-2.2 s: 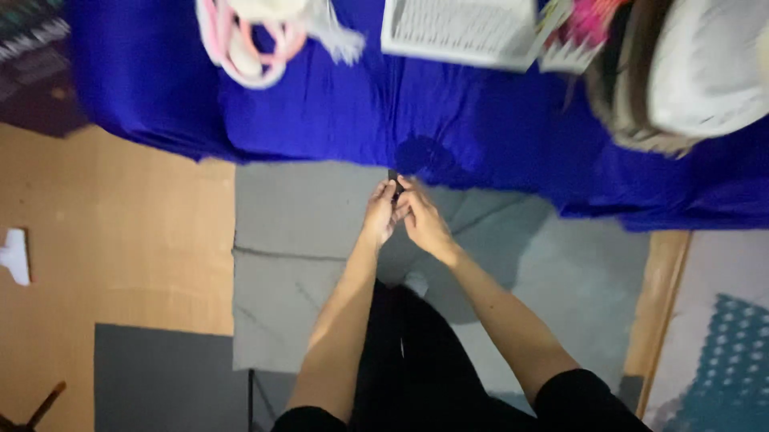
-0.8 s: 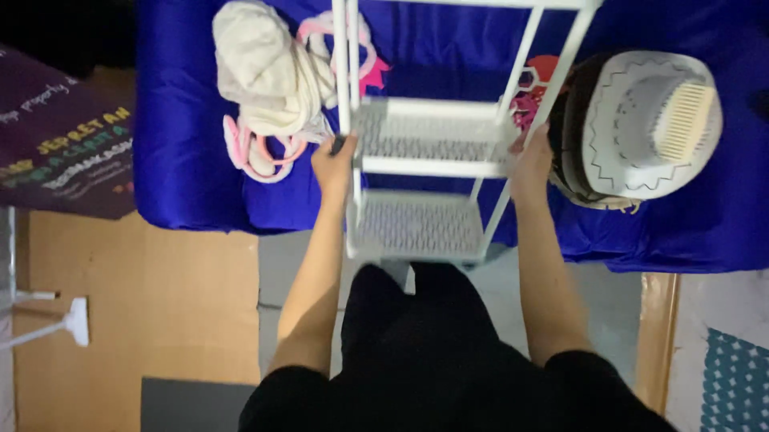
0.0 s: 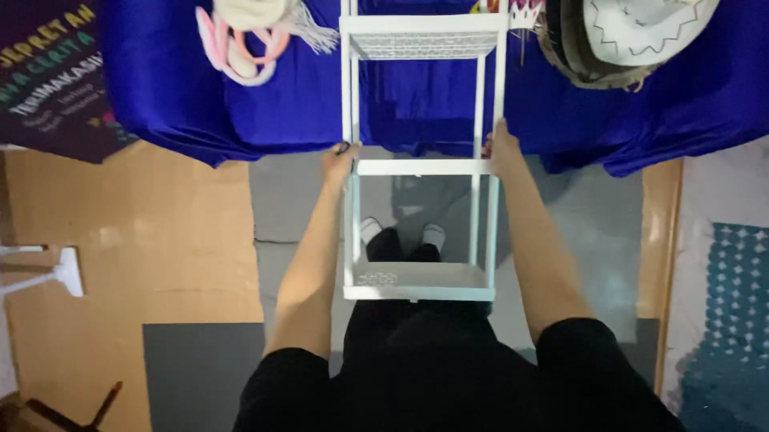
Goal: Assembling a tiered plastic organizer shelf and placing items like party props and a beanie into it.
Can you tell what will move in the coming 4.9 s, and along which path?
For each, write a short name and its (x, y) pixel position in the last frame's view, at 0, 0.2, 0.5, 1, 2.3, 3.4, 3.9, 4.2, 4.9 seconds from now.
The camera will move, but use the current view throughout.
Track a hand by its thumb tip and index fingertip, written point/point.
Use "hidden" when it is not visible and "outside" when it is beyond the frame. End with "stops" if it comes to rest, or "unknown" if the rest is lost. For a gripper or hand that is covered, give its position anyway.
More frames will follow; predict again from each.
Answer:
white tiered plastic shelf: (423, 150) (420, 149) (423, 141) (423, 132) (375, 87) (404, 74) (411, 82) stops
black caster wheel: (342, 148) (346, 144) (331, 150) (335, 187) (276, 128) (311, 115) (317, 125) (317, 131) (312, 132)
black caster wheel: hidden (485, 312) (491, 307) (493, 281) (482, 113) (515, 111) (504, 133) (502, 146) (498, 147)
left hand: (360, 147)/(355, 157) (362, 143)/(356, 153) (348, 150)/(347, 153) (339, 167)/(345, 171) (281, 134)/(276, 123) (321, 101)/(301, 105) (324, 124)/(312, 121) (308, 130)/(309, 127) (301, 127)/(304, 127)
right hand: (502, 120)/(485, 137) (492, 122)/(482, 136) (488, 130)/(484, 123) (483, 130)/(486, 114) (389, 108)/(395, 89) (421, 101)/(433, 77) (336, 87)/(358, 97) (338, 94)/(355, 109) (338, 94)/(353, 108)

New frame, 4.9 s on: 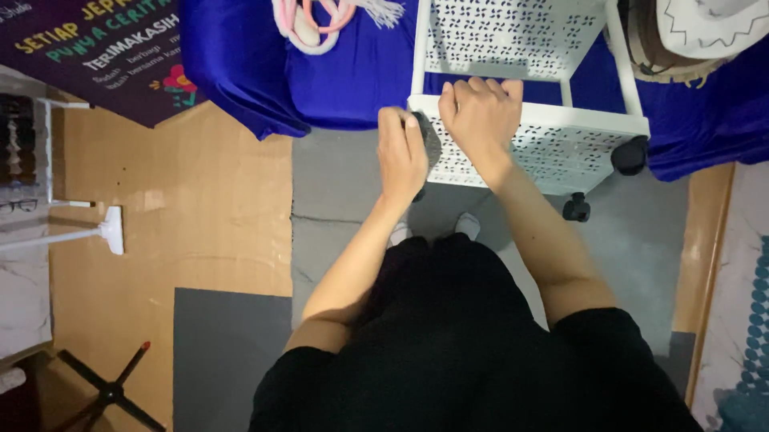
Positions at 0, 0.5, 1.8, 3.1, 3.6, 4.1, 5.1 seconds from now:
white tiered plastic shelf: (526, 84) (529, 92) (559, 101) (542, 114) (537, 121) (540, 120) (544, 131)
black caster wheel: (417, 124) (426, 130) (454, 128) (453, 153) (452, 161) (461, 162) (462, 164)
black caster wheel: (630, 155) (634, 152) (686, 145) (650, 174) (635, 189) (640, 180) (644, 189)
left hand: (407, 118)/(408, 118) (407, 110)/(422, 114) (449, 103)/(461, 103) (445, 120)/(452, 125) (451, 127)/(454, 137) (450, 126)/(451, 137) (455, 132)/(455, 144)
right hand: (449, 85)/(459, 101) (454, 85)/(464, 100) (441, 123)/(472, 112) (437, 151)/(468, 143) (468, 147)/(445, 153) (445, 165)/(463, 157) (476, 170)/(465, 179)

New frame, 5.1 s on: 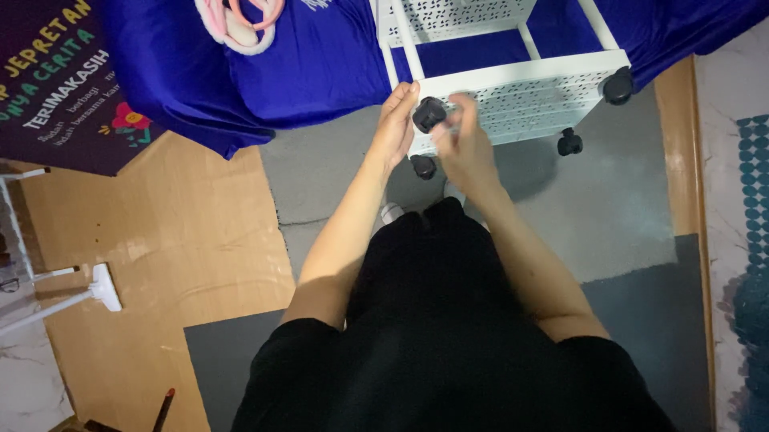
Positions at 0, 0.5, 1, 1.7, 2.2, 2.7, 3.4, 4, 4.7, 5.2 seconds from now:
white tiered plastic shelf: (502, 58) (498, 52) (492, 46) (499, 47) (505, 47) (488, 45) (420, 58) (407, 53) (475, 47) (494, 48)
black caster wheel: (429, 114) (431, 103) (427, 92) (431, 104) (433, 107) (434, 121) (531, 89) (520, 80) (404, 113) (413, 113)
black caster wheel: (618, 85) (620, 72) (610, 59) (615, 69) (624, 62) (603, 64) (523, 72) (516, 64) (401, 89) (420, 96)
left hand: (413, 86)/(417, 98) (410, 81)/(416, 90) (403, 72)/(414, 81) (412, 77)/(420, 91) (417, 79)/(426, 88) (393, 75)/(405, 77) (317, 71)/(329, 73) (337, 85)/(307, 79) (362, 74)/(370, 56) (405, 79)/(402, 74)
right hand: (444, 115)/(437, 130) (409, 98)/(437, 86) (438, 91)/(445, 83) (421, 115)/(442, 90) (418, 104)/(440, 101) (422, 120)/(442, 106) (500, 89)/(539, 73) (503, 71)/(510, 74) (388, 118)/(413, 96) (397, 115)/(431, 96)

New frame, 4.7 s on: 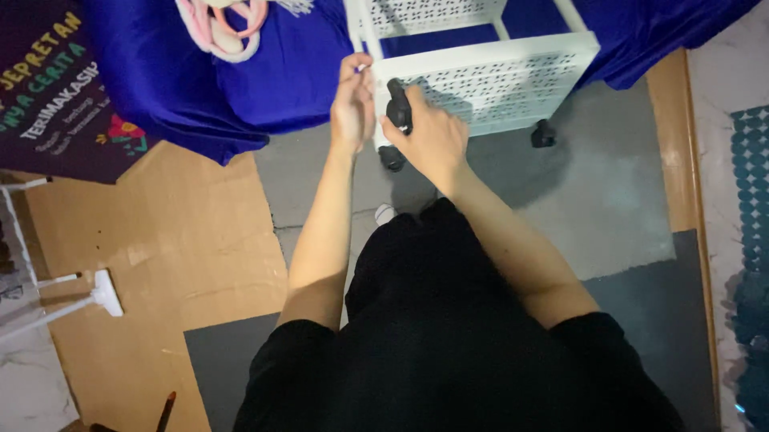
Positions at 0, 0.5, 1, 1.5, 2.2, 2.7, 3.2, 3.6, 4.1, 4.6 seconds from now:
white tiered plastic shelf: (471, 48) (490, 49) (492, 51) (491, 61) (480, 67) (479, 66) (475, 65) (435, 72) (428, 76) (434, 77)
black caster wheel: (400, 115) (410, 115) (419, 129) (401, 155) (411, 152) (461, 131) (512, 109) (552, 92) (538, 100) (534, 107)
black caster wheel: (396, 91) (416, 98) (424, 110) (418, 120) (405, 124) (404, 126) (397, 124) (344, 120) (337, 126) (344, 130)
left hand: (358, 76)/(366, 59) (401, 81)/(399, 75) (408, 89)/(408, 85) (404, 100)/(404, 94) (392, 93)/(389, 91) (395, 113)/(387, 88) (389, 111)/(378, 87) (328, 91)/(323, 75) (322, 98)/(317, 89) (325, 97)/(324, 92)
right hand: (384, 121)/(409, 99) (394, 117)/(428, 98) (404, 119)/(423, 108) (401, 112)/(407, 118) (389, 147)/(415, 110) (406, 110)/(408, 85) (403, 112)/(405, 87) (551, 103)/(562, 84) (544, 100)/(550, 95) (557, 83)/(541, 73)

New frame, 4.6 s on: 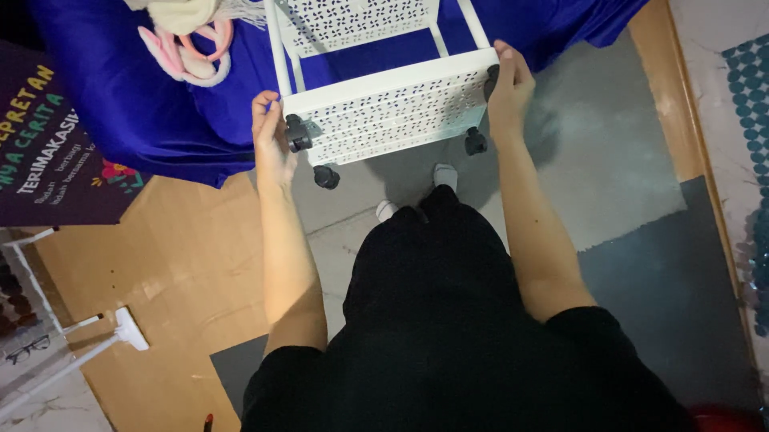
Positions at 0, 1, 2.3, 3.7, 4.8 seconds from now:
white tiered plastic shelf: (382, 66) (382, 70) (363, 90) outside outside
black caster wheel: (491, 82) (497, 86) (465, 128) hidden hidden
black caster wheel: (298, 133) (308, 156) (303, 176) hidden hidden
left hand: (274, 102)/(273, 96) (291, 122)/(286, 126) (297, 142)/(300, 138) (263, 88)/(251, 65) outside
right hand: (510, 54)/(495, 45) (538, 56)/(497, 40) (462, 56)/(446, 71) outside outside

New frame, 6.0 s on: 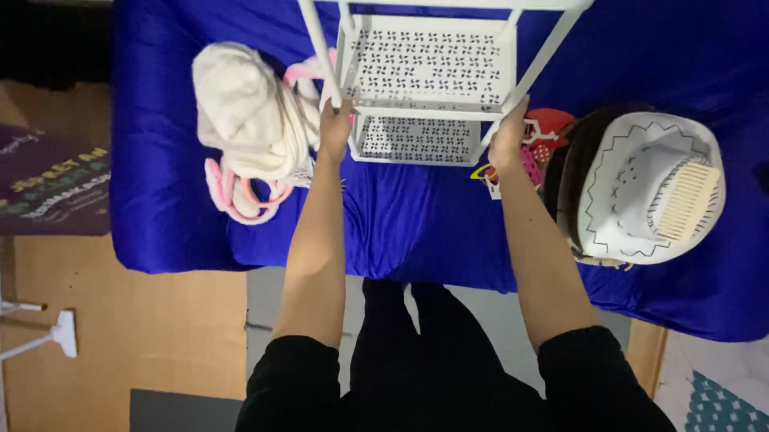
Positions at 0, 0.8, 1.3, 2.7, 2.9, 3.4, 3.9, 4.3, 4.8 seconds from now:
white tiered plastic shelf: (427, 74) (378, 142) stops
red and white crown prop: (494, 187) (494, 187) (494, 187) (464, 188) (468, 191) (417, 203) (373, 165) (370, 137) (348, 140)
left hand: (349, 97)/(346, 94) (362, 149)/(333, 121) (395, 254)/(397, 242) (413, 233)/(417, 229) (413, 231)/(418, 228) (411, 221)/(414, 215) (374, 197)/(371, 192) (356, 202)/(349, 196) (373, 211)/(370, 205)
right hand: (529, 94)/(503, 84) (502, 166)/(504, 159) (453, 269)/(447, 267) (456, 204)/(463, 198) (464, 205)/(471, 203) (420, 256)/(426, 235) (390, 188)/(392, 186) (387, 134)/(388, 132) (403, 171)/(402, 167)

